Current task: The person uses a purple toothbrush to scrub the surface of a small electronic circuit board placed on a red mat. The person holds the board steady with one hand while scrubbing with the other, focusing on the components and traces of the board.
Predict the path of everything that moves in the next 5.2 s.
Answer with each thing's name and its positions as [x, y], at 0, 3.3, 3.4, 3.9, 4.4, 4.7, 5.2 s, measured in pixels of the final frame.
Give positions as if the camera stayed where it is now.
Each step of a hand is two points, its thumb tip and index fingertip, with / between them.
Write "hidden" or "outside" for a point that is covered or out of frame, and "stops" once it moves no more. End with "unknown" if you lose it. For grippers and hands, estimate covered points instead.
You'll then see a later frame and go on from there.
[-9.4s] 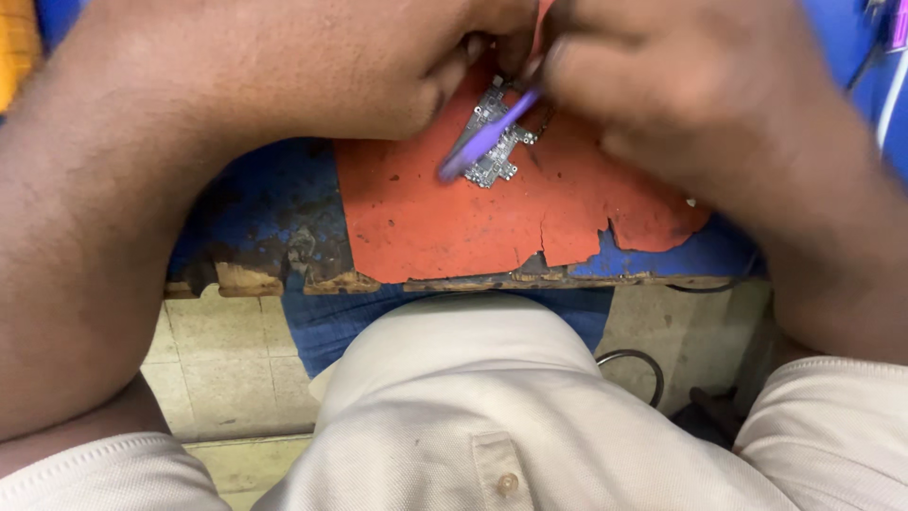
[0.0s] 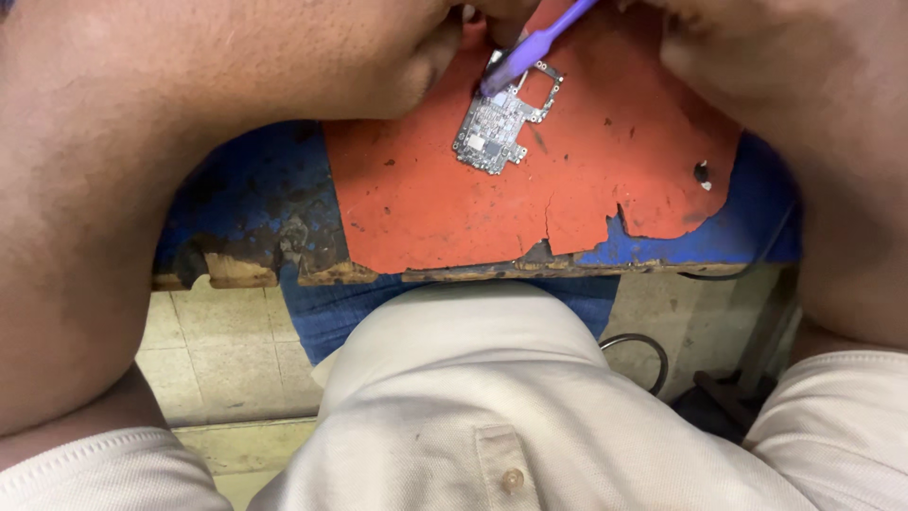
purple toothbrush: [535, 47] [503, 141] [508, 126] [526, 102] [542, 90] [536, 101] [532, 91]
right hand: [571, 87]/[565, 93] [617, 96]/[585, 83] [619, 91]/[585, 78] [624, 88]/[589, 76] [645, 72]/[608, 56] [651, 73]/[612, 58] [660, 80]/[620, 62]

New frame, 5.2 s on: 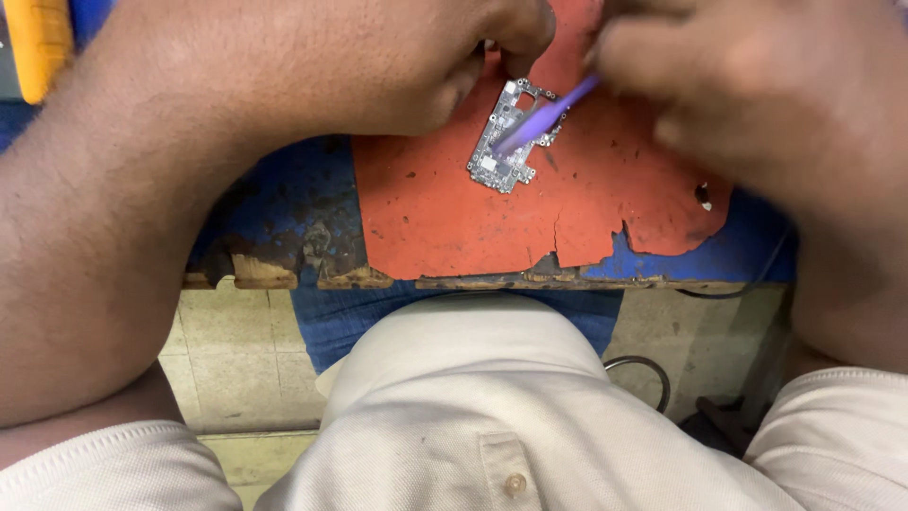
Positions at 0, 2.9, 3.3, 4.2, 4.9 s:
purple toothbrush: [545, 118] [536, 133] [516, 167] [553, 108] [527, 127]
right hand: [662, 112]/[627, 95] [639, 121]/[603, 103] [650, 115]/[609, 99] [669, 85]/[614, 62] [648, 75]/[601, 67]

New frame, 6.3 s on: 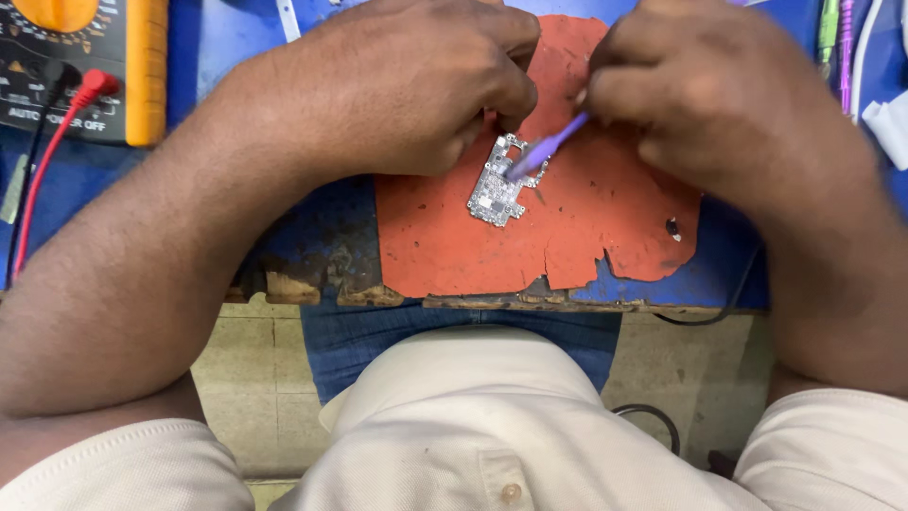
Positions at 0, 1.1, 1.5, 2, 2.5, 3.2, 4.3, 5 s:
purple toothbrush: [546, 148] [499, 198] [507, 198] [518, 157] [519, 164] [546, 133] [506, 193] [511, 192]
left hand: [473, 125]/[507, 124] [465, 132]/[517, 122] [476, 129]/[517, 122] [468, 128]/[514, 124] [476, 132]/[525, 131] [471, 135]/[509, 131] [462, 139]/[503, 133] [463, 138]/[501, 130]
right hand: [621, 131]/[601, 121] [587, 159]/[567, 149] [600, 154]/[570, 146] [601, 132]/[580, 127] [599, 139]/[574, 138] [622, 130]/[595, 121] [617, 172]/[592, 153] [610, 170]/[566, 152]

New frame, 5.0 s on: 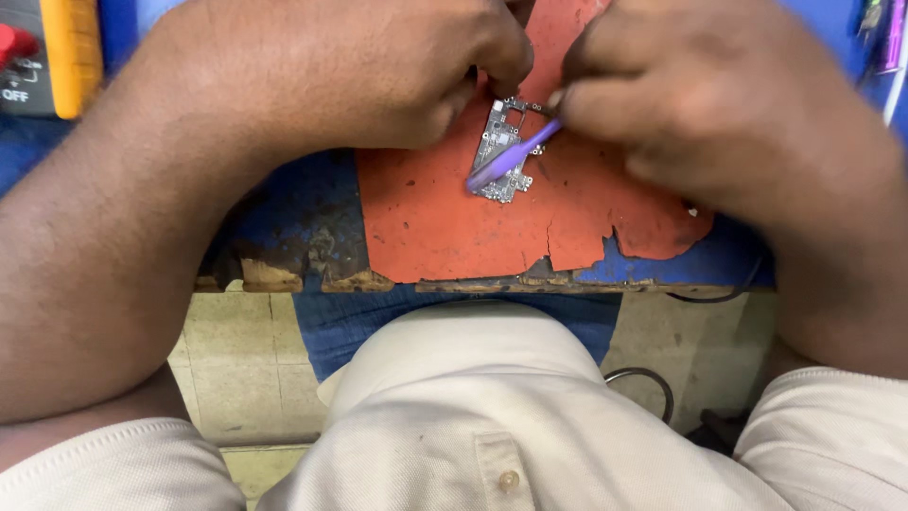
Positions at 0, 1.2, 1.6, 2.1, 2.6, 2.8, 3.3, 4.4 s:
purple toothbrush: [515, 156] [520, 158] [506, 178] [517, 132] [506, 141] [490, 152] [547, 109] [523, 164]
right hand: [629, 128]/[579, 107] [629, 125]/[591, 104] [604, 143]/[574, 131] [597, 121]/[579, 113] [597, 122]/[580, 111] [592, 116]/[590, 107] [636, 104]/[597, 85] [609, 132]/[594, 119]

